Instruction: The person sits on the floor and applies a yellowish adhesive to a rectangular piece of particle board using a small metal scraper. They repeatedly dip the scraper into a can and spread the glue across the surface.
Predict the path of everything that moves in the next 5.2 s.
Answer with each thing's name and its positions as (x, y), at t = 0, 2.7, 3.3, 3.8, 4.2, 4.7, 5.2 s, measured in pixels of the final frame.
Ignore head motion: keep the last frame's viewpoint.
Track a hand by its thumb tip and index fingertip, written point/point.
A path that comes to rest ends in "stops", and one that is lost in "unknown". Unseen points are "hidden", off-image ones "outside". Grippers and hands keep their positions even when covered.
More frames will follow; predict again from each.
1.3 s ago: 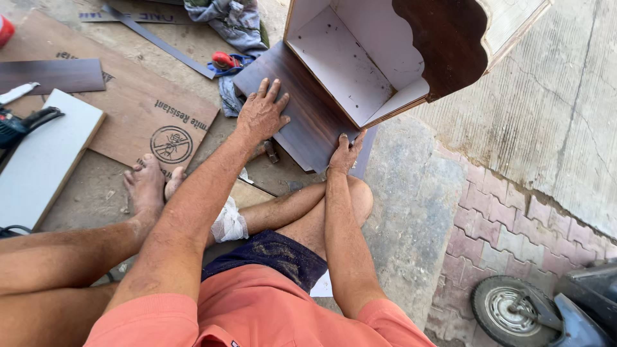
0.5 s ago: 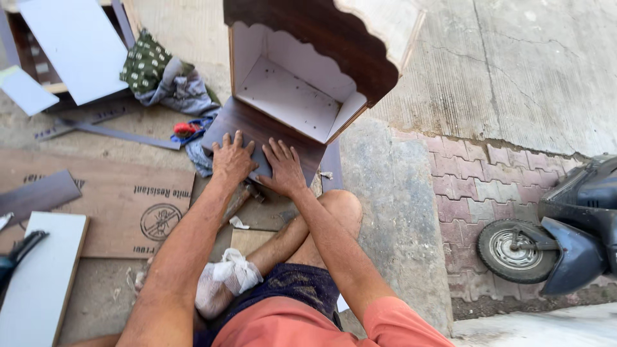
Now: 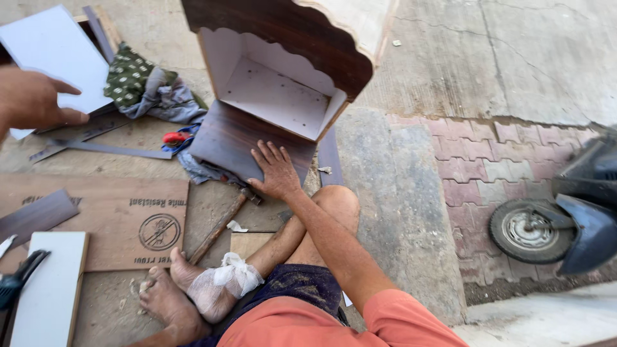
rectangular laminate sheet with woodgrain face and grey back: (253, 145) (242, 144) (247, 120) (219, 208) (191, 228) (174, 235) (176, 238)
small red and white adhesive can: hidden (42, 202) (105, 222) (102, 221) (102, 221) (102, 221) (81, 223)
round metal can lid: hidden (20, 208) (97, 218) (98, 218) (98, 218) (98, 218) (77, 220)
small flat grey scraper: hidden (14, 203) (105, 222) (104, 225) (84, 221) (57, 226) (53, 217)
left hand: (107, 119)/(86, 88) (80, 214)/(29, 187) (114, 239)/(78, 219) (95, 240)/(91, 239) (73, 237)/(69, 240) (43, 242)/(38, 241) (76, 221)/(59, 215)
right hand: (242, 179)/(249, 143) (246, 178)/(237, 138) (273, 155)/(265, 135) (230, 208)/(232, 196) (195, 224)/(195, 212) (142, 229)/(128, 194) (56, 245)/(29, 192)

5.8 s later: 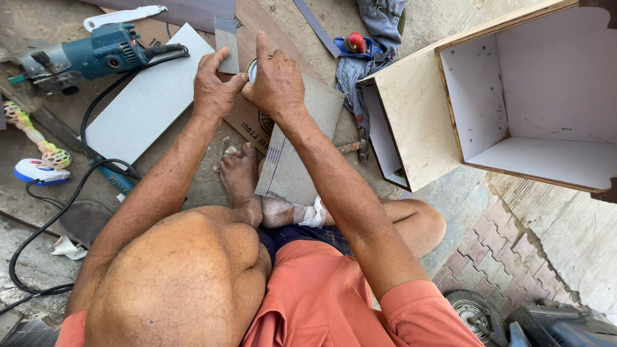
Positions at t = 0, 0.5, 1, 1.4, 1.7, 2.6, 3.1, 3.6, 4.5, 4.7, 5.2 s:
rectangular laminate sheet with woodgrain face and grey back: (297, 149) (297, 149) (297, 149) (297, 149) (297, 149) (311, 140) (366, 150) (336, 156) (327, 150) (317, 143) (327, 141)
small red and white adhesive can: (256, 74) (258, 68) (274, 77) stops
round metal can lid: (255, 70) (266, 63) (309, 79) (308, 78) (309, 84) (318, 84) stops
small flat grey scraper: (227, 43) (221, 35) (222, 33) (220, 36) (219, 36) (217, 40) (241, 50) (272, 59) (261, 77) stops
left hand: (252, 72)/(230, 41) (254, 70)/(224, 32) (250, 74)/(225, 35) (246, 76)/(223, 38) (247, 74)/(222, 37) (212, 62)/(197, 35) (229, 68)/(224, 52) (263, 84)/(263, 60) (282, 119)/(279, 115) (323, 156)/(331, 147) (323, 154)/(336, 146)
right hand: (229, 73)/outside (246, 67)/outside (308, 82)/(312, 22) (304, 58)/(318, 28) (310, 72)/(314, 55) (329, 136)/(328, 129) (397, 179)/(393, 164) (375, 177)/(365, 159) (364, 169)/(351, 149) (361, 167)/(344, 147) (364, 175)/(352, 150)

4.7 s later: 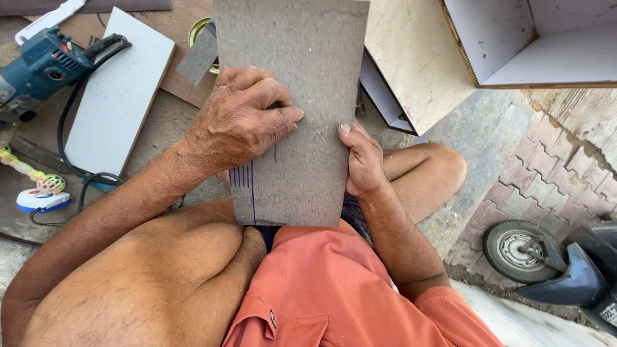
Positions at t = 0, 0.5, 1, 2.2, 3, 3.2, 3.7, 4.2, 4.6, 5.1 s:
rectangular laminate sheet with woodgrain face and grey back: (291, 111) (301, 106) (308, 106) (309, 134) (317, 140) (315, 141) (310, 142) stops
left hand: (291, 127)/(295, 116) (290, 126)/(300, 114) (295, 130)/(304, 123) (293, 145)/(301, 138) (303, 150)/(296, 139) (296, 153)/(295, 141) (278, 136)/(277, 134) (289, 152)/(304, 140) (294, 149)/(306, 140) (295, 147)/(302, 137)
right hand: (347, 127)/(327, 107) (350, 137)/(335, 108) (357, 146)/(342, 111) (359, 164)/(343, 131) (354, 176)/(341, 139) (355, 172)/(343, 138) (353, 155)/(340, 131) (352, 158)/(340, 135) (352, 161)/(339, 138) (352, 160)/(339, 140)

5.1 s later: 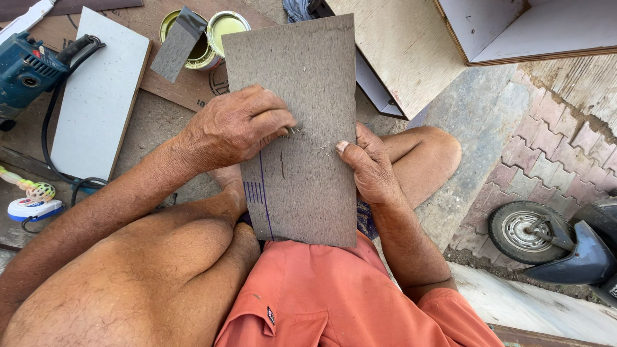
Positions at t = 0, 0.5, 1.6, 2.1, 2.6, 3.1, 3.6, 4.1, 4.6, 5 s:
rectangular laminate sheet with woodgrain face and grey back: (297, 133) (296, 135) (309, 108) (311, 112) (366, 98) (348, 104) (324, 105) (314, 101) (319, 28) outside
left hand: (283, 135)/(289, 123) (286, 135)/(289, 125) (296, 121)/(311, 102) (292, 126)/(297, 119) (242, 110)/(224, 109) (255, 131)/(251, 120) (275, 142)/(265, 140) (269, 137)/(258, 141) (301, 55)/outside (321, 151)/(364, 57)
right hand: (343, 145)/(329, 126) (341, 148)/(329, 127) (349, 124)/(347, 103) (346, 125)/(349, 99) (403, 105)/(408, 83) (389, 108)/(392, 81) (366, 110)/(372, 82) (348, 140)/(368, 85) (358, 59)/(330, 39) (401, 31)/(352, 12)

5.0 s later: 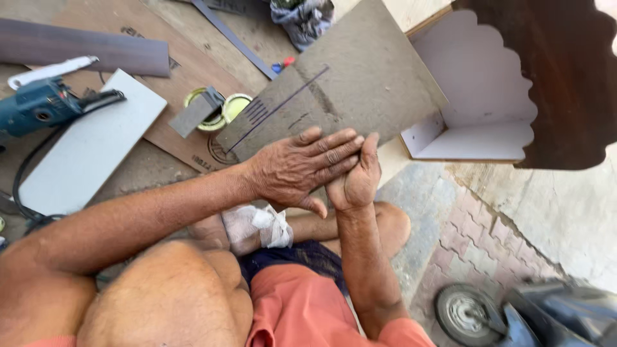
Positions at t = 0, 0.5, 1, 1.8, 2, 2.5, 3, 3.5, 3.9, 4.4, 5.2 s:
rectangular laminate sheet with woodgrain face and grey back: (337, 92) (327, 114) (303, 153) (295, 161) (316, 154) (321, 162) (358, 212) (250, 149) (282, 115) (315, 137) (295, 165)
left hand: (322, 207)/(358, 148) (332, 171)/(352, 115) (335, 177)/(350, 101) (327, 155)/(341, 88) (264, 61)/(250, 25) (297, 162)/(287, 151) (293, 176)/(302, 142) (317, 126)/(325, 85) (289, 138)/(293, 97) (265, 116)/(256, 71) (222, 124)/(224, 116)
right hand: (379, 136)/(347, 120) (366, 154)/(337, 135) (343, 165)/(325, 147) (324, 183)/(317, 177) (342, 187)/(337, 175) (369, 159)/(406, 129) (408, 220)/(417, 207) (345, 162)/(317, 151) (352, 157)/(335, 143) (380, 186)/(363, 167) (370, 218)/(362, 202)

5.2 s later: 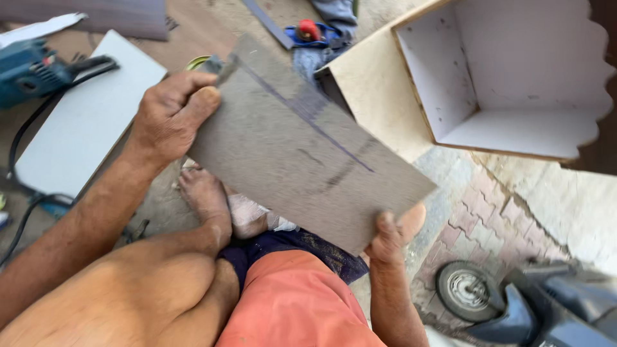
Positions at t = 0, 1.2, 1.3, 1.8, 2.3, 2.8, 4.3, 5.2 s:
rectangular laminate sheet with woodgrain face and grey back: (304, 149) (327, 160) (331, 160) (338, 135) (327, 128) (309, 121) (295, 114) (293, 102)
small flat grey scraper: (212, 65) (193, 64) (190, 74) (213, 79) (177, 68) (184, 65) (122, 63) (151, 47)
left hand: (221, 102)/(223, 92) (178, 75)/(169, 76) (170, 77)/(166, 80) (202, 75)/(197, 77) (159, 58)/(156, 59) (166, 56)/(160, 53) (99, 64)/(89, 60) (148, 57)/(141, 48)
right hand: (383, 209)/(375, 189) (371, 206)/(363, 196) (375, 208)/(365, 197) (384, 201)/(375, 183) (373, 191)/(360, 176) (357, 178)/(347, 163) (341, 176)/(338, 161) (342, 152)/(344, 141)

